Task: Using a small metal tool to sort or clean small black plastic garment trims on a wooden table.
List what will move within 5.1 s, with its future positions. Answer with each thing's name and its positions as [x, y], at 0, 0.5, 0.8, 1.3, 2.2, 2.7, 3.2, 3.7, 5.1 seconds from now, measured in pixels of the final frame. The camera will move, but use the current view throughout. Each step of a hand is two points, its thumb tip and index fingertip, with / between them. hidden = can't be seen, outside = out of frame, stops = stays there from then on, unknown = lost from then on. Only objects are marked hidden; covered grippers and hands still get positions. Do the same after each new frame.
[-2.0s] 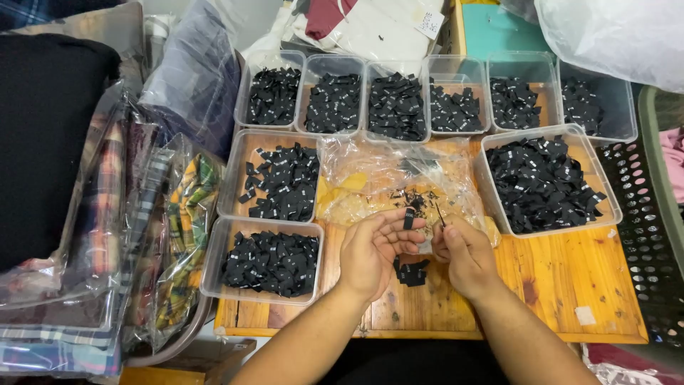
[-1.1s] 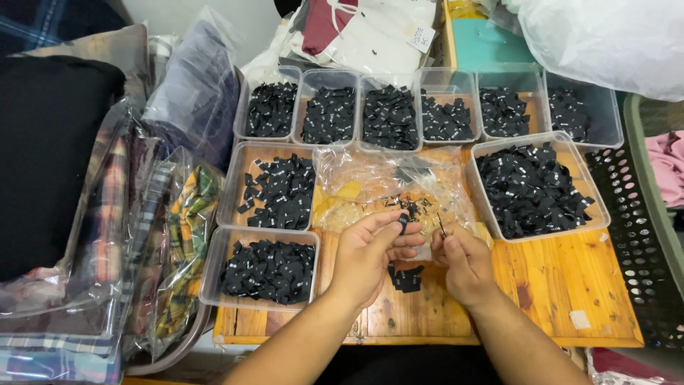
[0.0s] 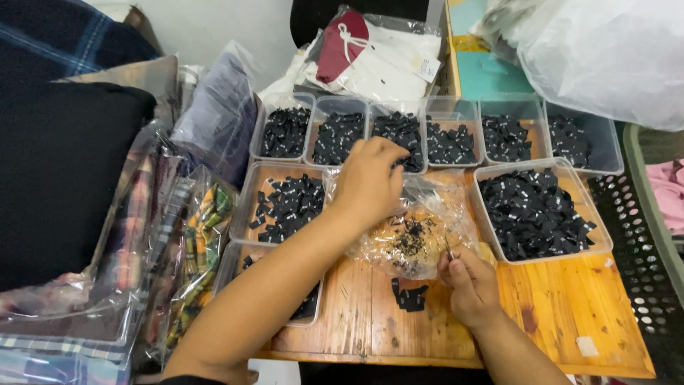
small black metal thread snips: [450, 255] [453, 257] [452, 257] [450, 253] [458, 254] [430, 251] [422, 254] stops
small black size label: hidden hidden [395, 285] [410, 277] [429, 249] [410, 241] [411, 246] stops
left hand: [400, 168]/[408, 153] [397, 291]/[399, 286] [401, 290]/[392, 287] [408, 286]/[404, 278] [424, 257]/[428, 246] [408, 247]/[411, 238] [407, 248]/[409, 241] stops
right hand: [454, 261]/[441, 276] [459, 260]/[439, 272] [458, 261]/[440, 272] [456, 258]/[436, 269] [436, 250]/[435, 245] [439, 257]/[424, 272] [428, 263]/[420, 273] stops

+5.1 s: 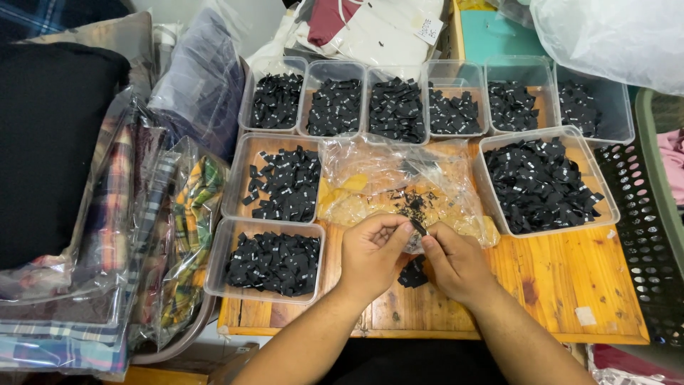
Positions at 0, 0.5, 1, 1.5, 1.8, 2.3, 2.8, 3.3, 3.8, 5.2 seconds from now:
small black metal thread snips: [420, 229] [420, 228] [419, 229] [419, 228] [431, 219] [420, 228] [418, 229] [417, 228] [423, 227] [447, 229]
left hand: [411, 223]/[411, 217] [410, 223]/[411, 219] [414, 228]/[415, 222] [408, 222]/[410, 218] [406, 221]/[409, 214] [405, 222]/[406, 215] [404, 223]/[405, 218] [404, 221]/[405, 219] [403, 220]/[404, 216] [421, 235]/[418, 215]
right hand: [426, 238]/[422, 249] [427, 237]/[423, 248] [425, 239]/[423, 248] [423, 231]/[421, 247] [441, 224]/[433, 249] [427, 234]/[423, 247] [425, 235]/[419, 246] [424, 234]/[419, 247] [432, 229]/[423, 248] [427, 227]/[424, 217]

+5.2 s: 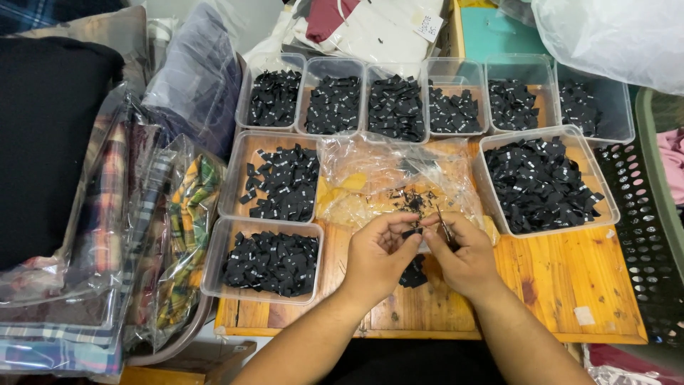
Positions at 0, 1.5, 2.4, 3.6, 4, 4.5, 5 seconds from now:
small black metal thread snips: [447, 230] [450, 229] [450, 232] [414, 229] stops
small black size label: [411, 232] [416, 229] [423, 233] [401, 217] stops
left hand: [421, 236]/[417, 215] [416, 233]/[408, 206] [422, 237]/[420, 231] [397, 223]/[400, 212] stops
right hand: [426, 228]/[423, 217] [427, 230]/[425, 225] [426, 233]/[426, 229] [419, 240]/[411, 246] [417, 239]/[410, 243] [418, 239]/[412, 242] [421, 237]/[415, 241]

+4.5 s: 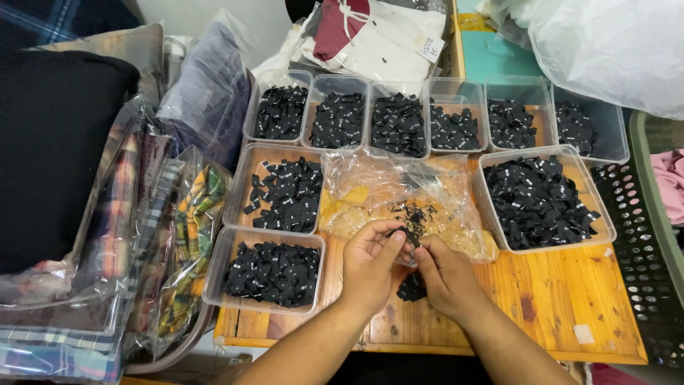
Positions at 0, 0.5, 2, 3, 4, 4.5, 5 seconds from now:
left hand: [402, 236]/[404, 226] [400, 232]/[402, 227] [404, 234]/[406, 230] [407, 240]/[409, 235] [412, 242]/[414, 236] stops

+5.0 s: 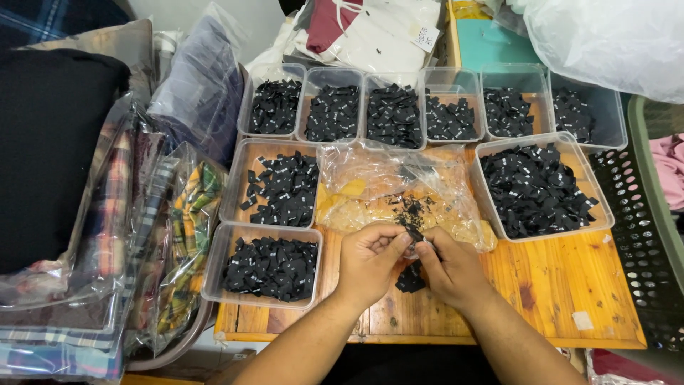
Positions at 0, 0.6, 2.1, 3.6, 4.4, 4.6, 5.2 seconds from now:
small black metal thread snips: [416, 235] [422, 230] [444, 235] [415, 237] stops
right hand: [422, 243]/[416, 249] [427, 239]/[418, 245] [424, 231]/[419, 220] [423, 244]/[416, 254] stops

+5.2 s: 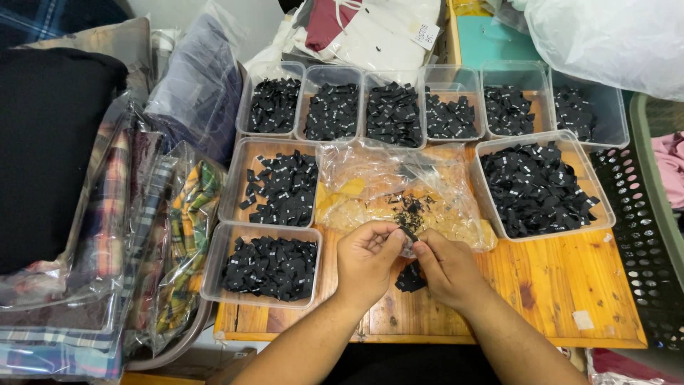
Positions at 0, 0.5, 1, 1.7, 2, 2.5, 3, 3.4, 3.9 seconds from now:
small black metal thread snips: [413, 236] [414, 236] [415, 235] [455, 222] [458, 221] [470, 172] [438, 115] [460, 201] [452, 248]
small black size label: [404, 229] [405, 229] [407, 229] [424, 234] [424, 232] [436, 174] hidden hidden hidden
left hand: [401, 232]/[402, 228] [402, 232]/[404, 228] [402, 232]/[405, 226] [420, 249]/[415, 219] [413, 239]/[415, 226] [398, 229]/[401, 259] [408, 243]/[410, 256] [405, 244]/[408, 246] [407, 281]/[404, 269]
right hand: [417, 243]/[414, 256] [422, 242]/[414, 254] [422, 240]/[415, 254] [437, 227]/[433, 230] [437, 225]/[434, 228] [445, 172]/[449, 174] [429, 115]/[433, 129] [442, 198]/[431, 192] [434, 238]/[425, 233]

